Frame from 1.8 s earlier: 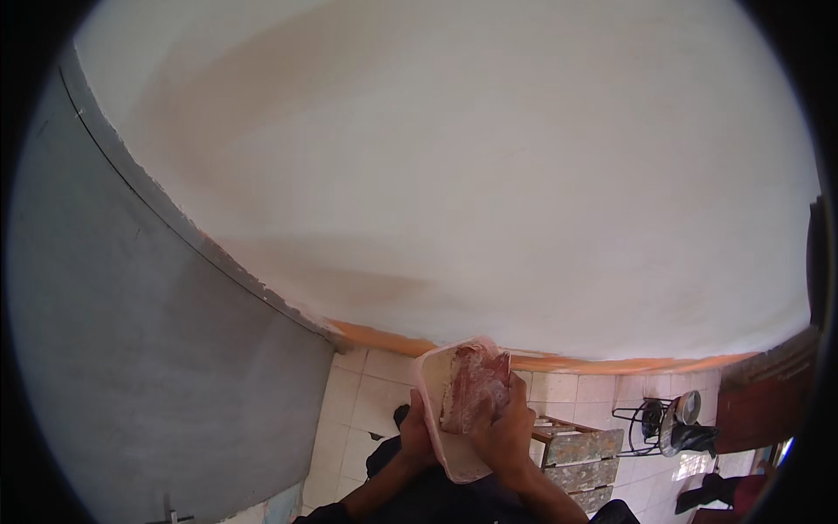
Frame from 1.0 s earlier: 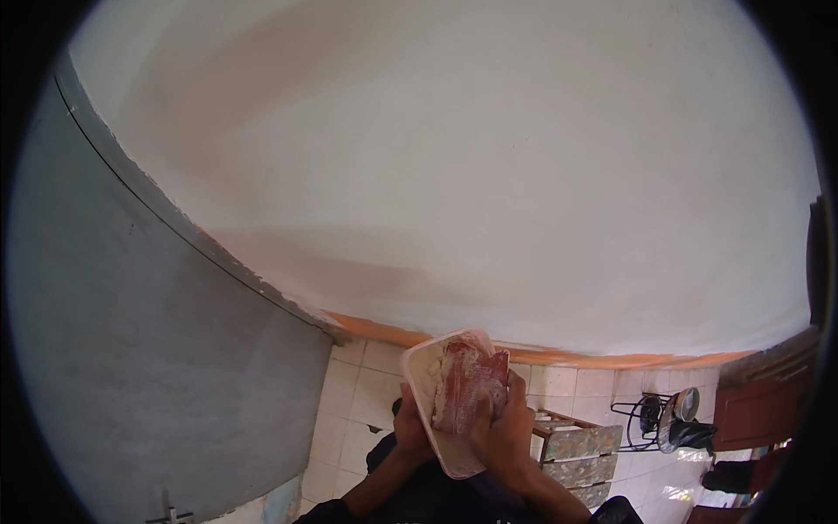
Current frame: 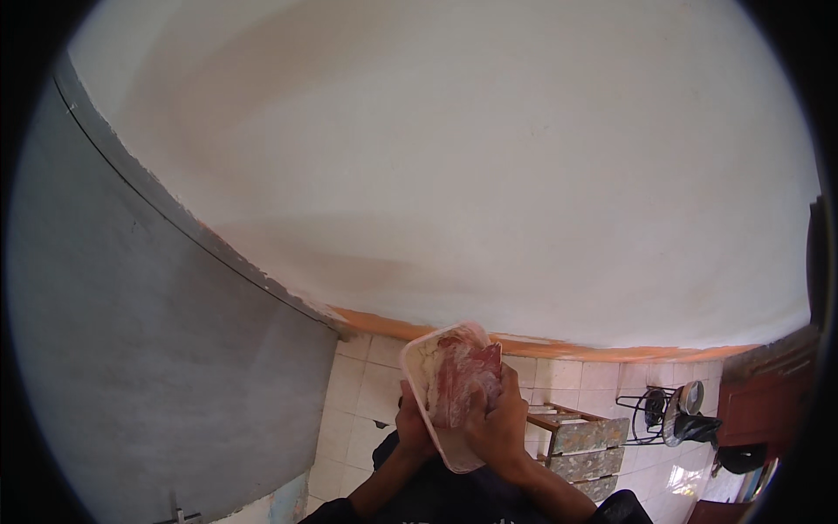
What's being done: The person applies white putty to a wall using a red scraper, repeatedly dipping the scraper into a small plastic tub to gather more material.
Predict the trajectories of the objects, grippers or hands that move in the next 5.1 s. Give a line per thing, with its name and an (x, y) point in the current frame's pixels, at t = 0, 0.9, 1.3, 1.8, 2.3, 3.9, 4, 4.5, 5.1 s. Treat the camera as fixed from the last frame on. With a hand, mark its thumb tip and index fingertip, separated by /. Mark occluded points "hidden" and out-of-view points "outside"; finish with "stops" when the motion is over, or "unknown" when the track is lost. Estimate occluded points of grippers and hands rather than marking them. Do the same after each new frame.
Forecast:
red putty scraper: (465, 381) (449, 390) (443, 392) (468, 396) (516, 368) (679, 74) (654, 118) hidden (650, 128)
pink plastic putty tub: (453, 397) (451, 402) (450, 405) (459, 407) (466, 379) (479, 375) (482, 374) (515, 351) (490, 345)
left hand: (394, 381)/(441, 359) (391, 388)/(435, 368) (387, 387)/(427, 370) (393, 386)/(430, 371) (407, 359)/(453, 345) (407, 359)/(468, 342) (406, 359)/(467, 342) (447, 364)/(484, 319) (429, 364)/(466, 321)
right hand: (474, 388)/(489, 365) (461, 400)/(476, 360) (454, 404)/(462, 361) (493, 387)/(490, 364) (541, 366)/(540, 344) (644, 125)/(650, 83) (620, 169)/(626, 127) unknown

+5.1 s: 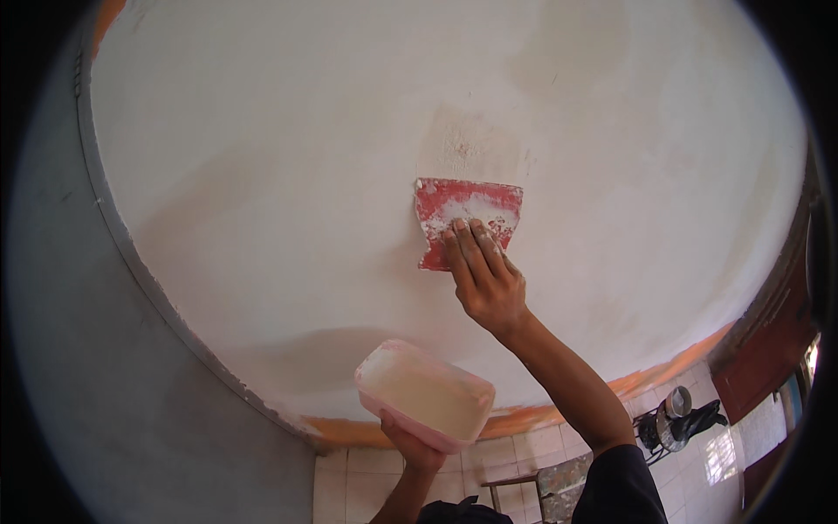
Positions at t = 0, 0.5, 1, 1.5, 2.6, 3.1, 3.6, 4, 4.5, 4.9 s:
red putty scraper: (467, 220) (477, 132) (488, 220) (476, 232) (502, 159) (445, 279) (438, 221) (483, 182) (449, 282) (439, 226)
pink plastic putty tub: (424, 396) (400, 411) (391, 415) (384, 414) (369, 425) (359, 425) (355, 427) (353, 430) (351, 433) (349, 436)
left hand: (380, 413)/(404, 385) (356, 433)/(376, 403) (347, 429)/(373, 400) (338, 427)/(366, 395) (325, 438)/(354, 406) (314, 438)/(339, 403) (311, 442)/(334, 408) unknown
right hand: (458, 256)/(455, 233) (509, 167)/(495, 152) (505, 243)/(496, 230) (483, 268)/(462, 246) (506, 207)/(491, 176) (467, 315)/(444, 289) (446, 260)/(430, 231) (485, 221)/(471, 196) (474, 312)/(453, 296) (442, 265)/(428, 240)

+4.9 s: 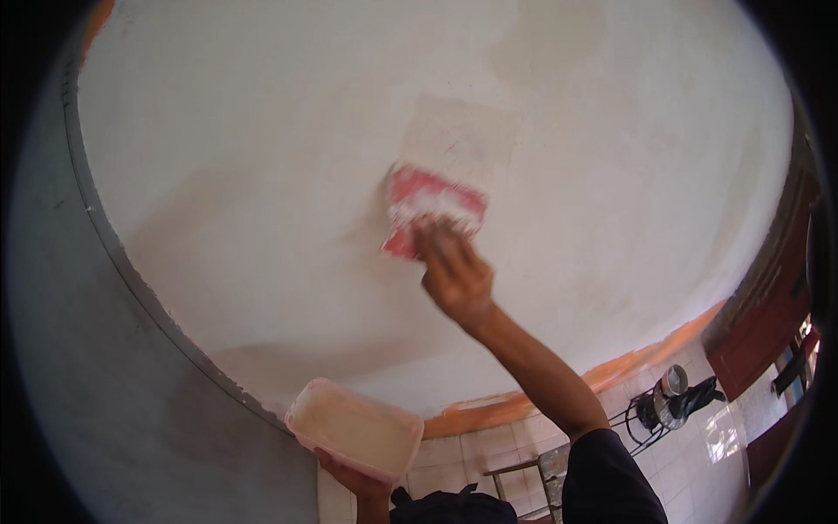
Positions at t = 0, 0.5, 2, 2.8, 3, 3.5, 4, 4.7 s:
red putty scraper: (432, 212) (468, 164) (439, 247) (417, 304) (528, 161) (449, 320) (446, 292) (473, 230)
pink plastic putty tub: (355, 431) (350, 436) (350, 436) (343, 442) stops
left hand: (315, 442)/(334, 408) (312, 454)/(326, 419) (312, 454)/(330, 418) (305, 463)/(319, 424) (304, 462)/(318, 427) (303, 450)/(318, 415) (305, 452)/(327, 417) (308, 454)/(324, 420)
right hand: (437, 251)/(422, 227) (475, 207)/(456, 178) (450, 282)/(430, 265) (442, 321)/(422, 310) (555, 197)/(539, 173) (474, 341)/(453, 329) (464, 317)/(446, 304) (505, 258)/(482, 241)

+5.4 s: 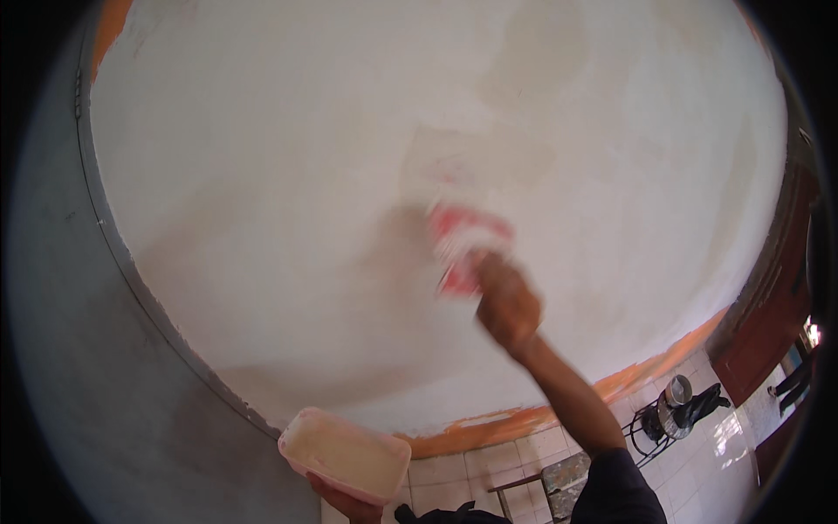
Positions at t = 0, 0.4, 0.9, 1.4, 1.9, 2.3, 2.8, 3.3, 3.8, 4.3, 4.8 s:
red putty scraper: (469, 246) (409, 314) (444, 210) (448, 250) (415, 297) (441, 217) (473, 192) (392, 356) (463, 278) (477, 375) (481, 393)
pink plastic putty tub: (344, 456) (343, 456) (340, 455) (333, 455) (330, 453) (332, 453) (328, 456) (329, 455) (326, 461) (342, 459) (383, 456)
left hand: (311, 475)/(323, 440) (313, 473)/(328, 440) (306, 471)/(319, 437) (296, 469)/(315, 436) (294, 469)/(314, 436) (295, 464)/(311, 432) (292, 472)/(310, 439) (293, 466)/(311, 435) (290, 475)/(304, 443) (304, 466)/(324, 435) (344, 457)/(362, 434)
right hand: (496, 276)/(479, 261) (424, 345)/(409, 328) (441, 251)/(432, 225) (477, 278)/(464, 259) (438, 316)/(426, 303) (445, 253)/(438, 231) (493, 234)/(483, 205) (415, 382)/(400, 366) (474, 316)/(464, 296) (496, 390)/(492, 378) (508, 404)/(495, 392)

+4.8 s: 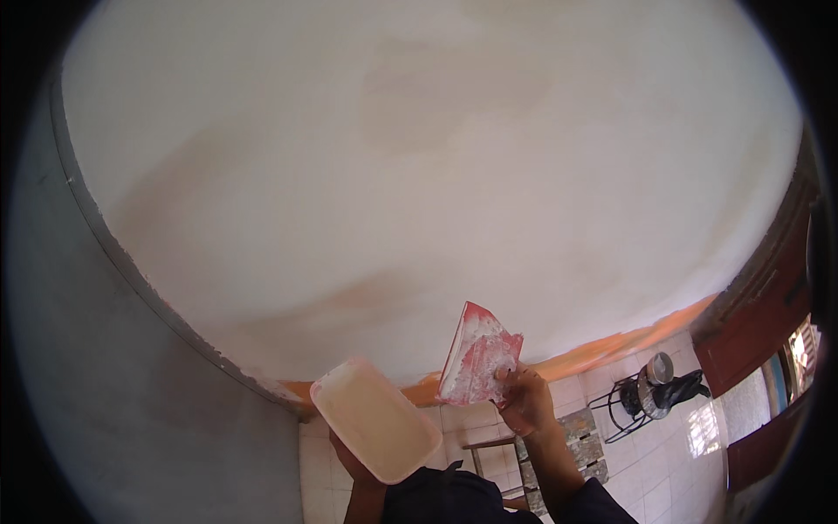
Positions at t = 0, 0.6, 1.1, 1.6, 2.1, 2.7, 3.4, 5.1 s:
red putty scraper: (478, 358) (519, 401) (498, 434) (446, 424) (438, 400) (459, 415) (465, 415) (443, 395)
pink plastic putty tub: (375, 421) (432, 435) (458, 438) (428, 433) (424, 426) (428, 410) stops
left hand: (335, 422)/(352, 396) (387, 428)/(415, 402) (403, 436)/(436, 414) (373, 424)/(416, 404) (374, 412)/(413, 395) (373, 410)/(406, 383) (383, 410)/(418, 385) (388, 411)/(421, 392)
right hand: (505, 372)/(492, 357) (540, 408)/(542, 401) (515, 441)/(521, 422) (454, 433)/(465, 415) (445, 403)/(455, 390) (479, 413)/(490, 382) (479, 415)/(494, 385) (456, 392)/(470, 365)

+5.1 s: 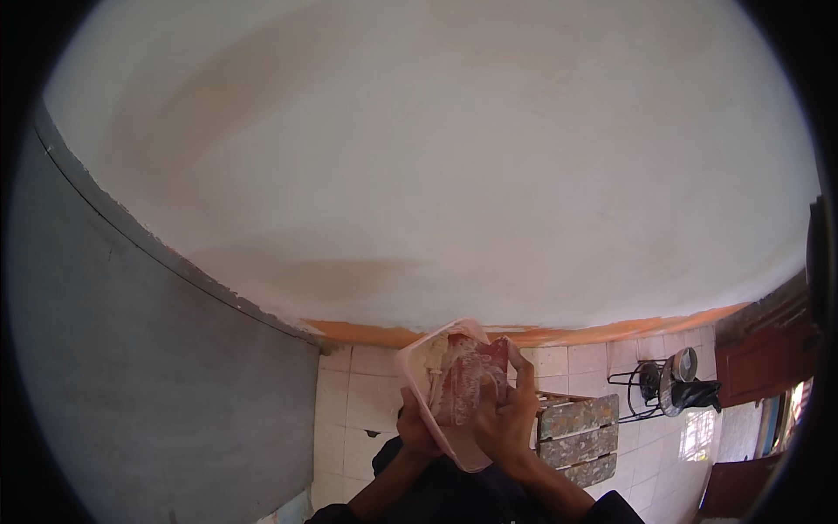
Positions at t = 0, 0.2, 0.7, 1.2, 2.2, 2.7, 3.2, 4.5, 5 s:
red putty scraper: (469, 380) (470, 379) (465, 380) (474, 382) (499, 359) (535, 322) (539, 330) (621, 154) (593, 209)
pink plastic putty tub: (453, 394) (453, 395) (448, 397) (444, 386) (443, 377) (459, 373) (471, 378) (455, 367) (481, 343)
left hand: (402, 386)/(444, 363) (399, 386)/(441, 362) (388, 387)/(435, 359) (385, 379)/(422, 353) (394, 369)/(422, 347) (413, 359)/(450, 336) (415, 357)/(460, 340) (406, 354)/(442, 335) (430, 344)/(462, 315)
right hand: (485, 380)/(508, 347) (485, 379)/(507, 348) (482, 378)/(503, 343) (501, 379)/(505, 358) (525, 365)/(516, 335) (565, 333)/(559, 309) (567, 331)/(562, 313) (598, 188)/(599, 148) (593, 257)/(586, 219)

